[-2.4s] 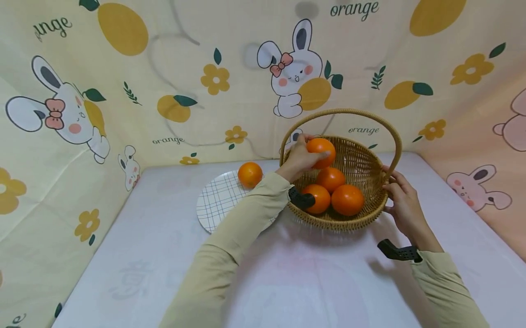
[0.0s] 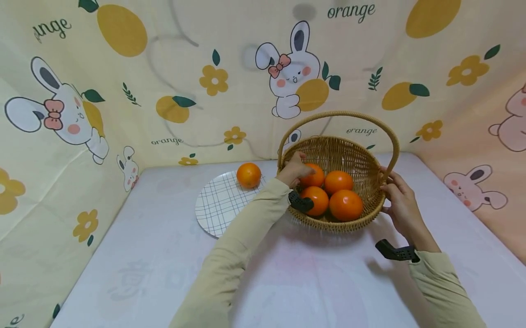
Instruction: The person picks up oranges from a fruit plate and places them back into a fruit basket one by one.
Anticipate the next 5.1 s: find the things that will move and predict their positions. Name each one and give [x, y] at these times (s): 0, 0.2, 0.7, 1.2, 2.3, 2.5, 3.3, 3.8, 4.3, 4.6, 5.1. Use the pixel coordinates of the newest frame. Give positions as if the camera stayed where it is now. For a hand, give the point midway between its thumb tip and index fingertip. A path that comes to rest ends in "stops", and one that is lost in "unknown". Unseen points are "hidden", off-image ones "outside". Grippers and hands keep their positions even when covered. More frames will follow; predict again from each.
orange: [248, 176] [248, 176] [248, 176] [248, 176] [248, 176] [249, 176] [249, 175] [249, 169] [262, 167] [280, 169] [310, 169]
left hand: [317, 163] [321, 158] [310, 152] [273, 140] [250, 163] [252, 166] [253, 168] [254, 162] [266, 160] [284, 161] [315, 160]

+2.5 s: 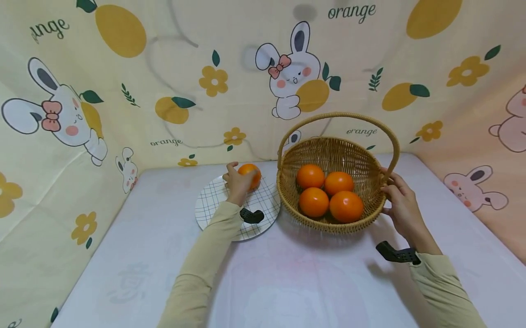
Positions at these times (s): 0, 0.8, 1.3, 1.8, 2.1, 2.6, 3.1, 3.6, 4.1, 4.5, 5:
orange: [249, 177] [249, 176] [249, 170] [262, 168] [281, 170] [311, 170] [323, 171] [326, 175] [328, 179] stops
left hand: [252, 167] [253, 169] [254, 163] [266, 161] [285, 162] [315, 162] [329, 161] [333, 166] [336, 172] [335, 171] [325, 167]

